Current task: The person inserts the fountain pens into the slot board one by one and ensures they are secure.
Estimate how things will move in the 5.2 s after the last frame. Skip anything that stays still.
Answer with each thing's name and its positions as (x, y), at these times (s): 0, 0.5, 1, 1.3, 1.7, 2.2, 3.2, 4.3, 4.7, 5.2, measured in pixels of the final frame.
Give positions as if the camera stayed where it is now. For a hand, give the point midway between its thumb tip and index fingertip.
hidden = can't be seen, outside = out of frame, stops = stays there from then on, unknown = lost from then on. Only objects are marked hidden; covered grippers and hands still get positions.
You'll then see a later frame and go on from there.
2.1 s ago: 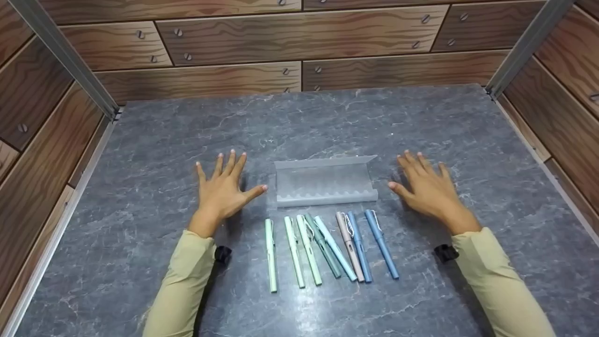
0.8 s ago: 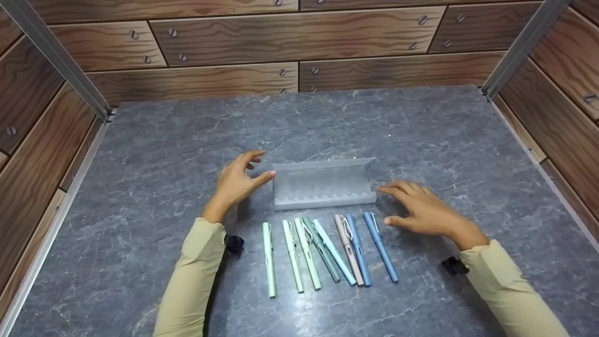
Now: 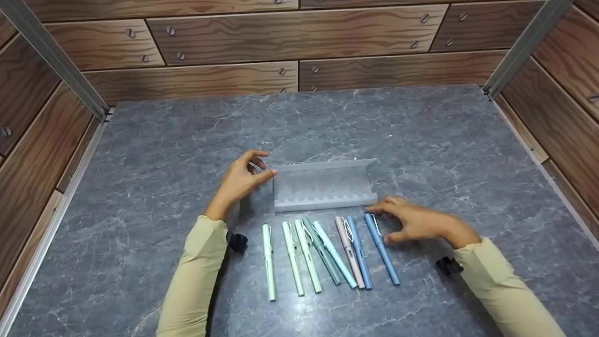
blue fountain pen: (382, 249) (382, 249) (382, 246) (384, 239) (386, 230) (387, 219) (384, 190) (380, 165) (376, 165) (372, 167)
right hand: (381, 228) (380, 228) (383, 226) (386, 218) (391, 211) (395, 200) (394, 175) (394, 152) (388, 154) (380, 157)

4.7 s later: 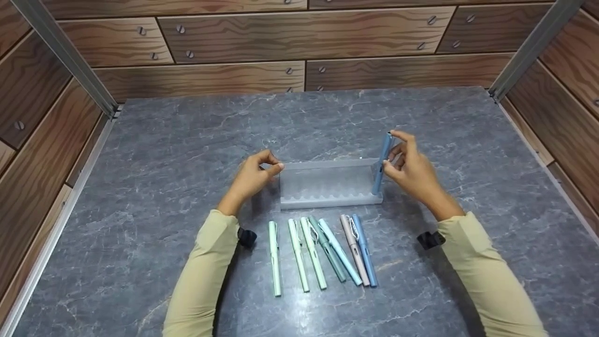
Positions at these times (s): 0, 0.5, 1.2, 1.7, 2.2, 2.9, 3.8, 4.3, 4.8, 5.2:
right hand: (394, 153) (387, 156) (384, 158) (384, 158) (384, 163) (378, 188) (363, 219) (361, 229) stops

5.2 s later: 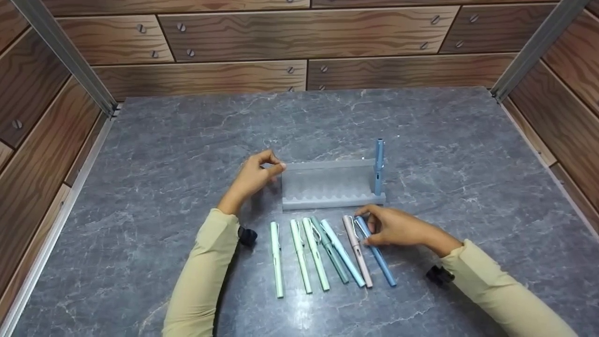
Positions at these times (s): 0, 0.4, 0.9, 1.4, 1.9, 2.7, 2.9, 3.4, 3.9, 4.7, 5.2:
blue fountain pen: (375, 251) (380, 249) (381, 243) (378, 225) (378, 211) (378, 183) (378, 177) (375, 170) (373, 170) stops
right hand: (366, 233) (371, 231) (376, 225) (376, 207) (382, 193) (388, 168) (388, 163) (387, 158) (383, 158) (379, 166) (376, 164)

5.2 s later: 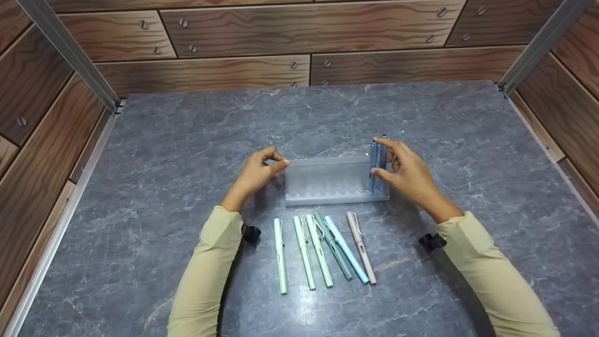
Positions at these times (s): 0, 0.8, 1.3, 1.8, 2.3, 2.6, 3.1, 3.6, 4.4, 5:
pale pink fountain pen: (361, 247) (361, 247) (361, 247) (361, 247) (361, 247) (361, 247) (361, 247) (361, 248) (364, 243) (371, 236)
right hand: (380, 161) (379, 156) (382, 155) (382, 181) (373, 215) (368, 225) (364, 227) (362, 228) (367, 224) (373, 217)

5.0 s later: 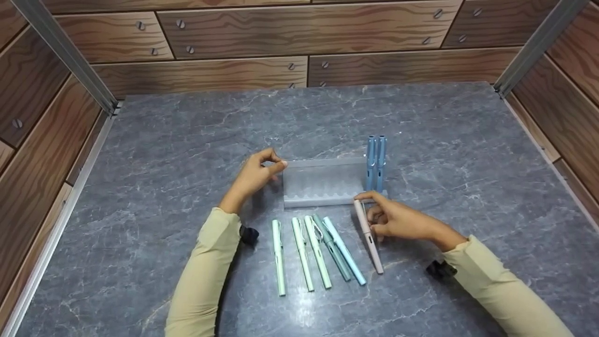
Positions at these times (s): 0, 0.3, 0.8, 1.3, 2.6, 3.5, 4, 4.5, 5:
pale pink fountain pen: (369, 237) (370, 230) (371, 222) (370, 214) (368, 186) (368, 174) (366, 170) stops
right hand: (371, 218) (374, 212) (377, 204) (377, 197) (379, 175) (379, 165) (378, 164) (375, 163) (373, 162)

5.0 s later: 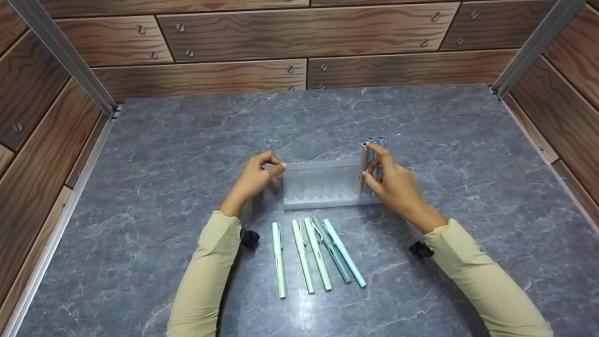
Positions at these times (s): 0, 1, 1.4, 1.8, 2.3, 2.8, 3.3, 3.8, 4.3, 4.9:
light blue fountain pen: (344, 253) (344, 253) (344, 253) (344, 253) (344, 253) (344, 253) (345, 253) (352, 247) (357, 236) (356, 207)
right hand: (372, 164) (370, 161) (368, 160) (363, 177) (345, 208) (336, 229) (335, 233) (339, 232) (349, 221) (358, 191)

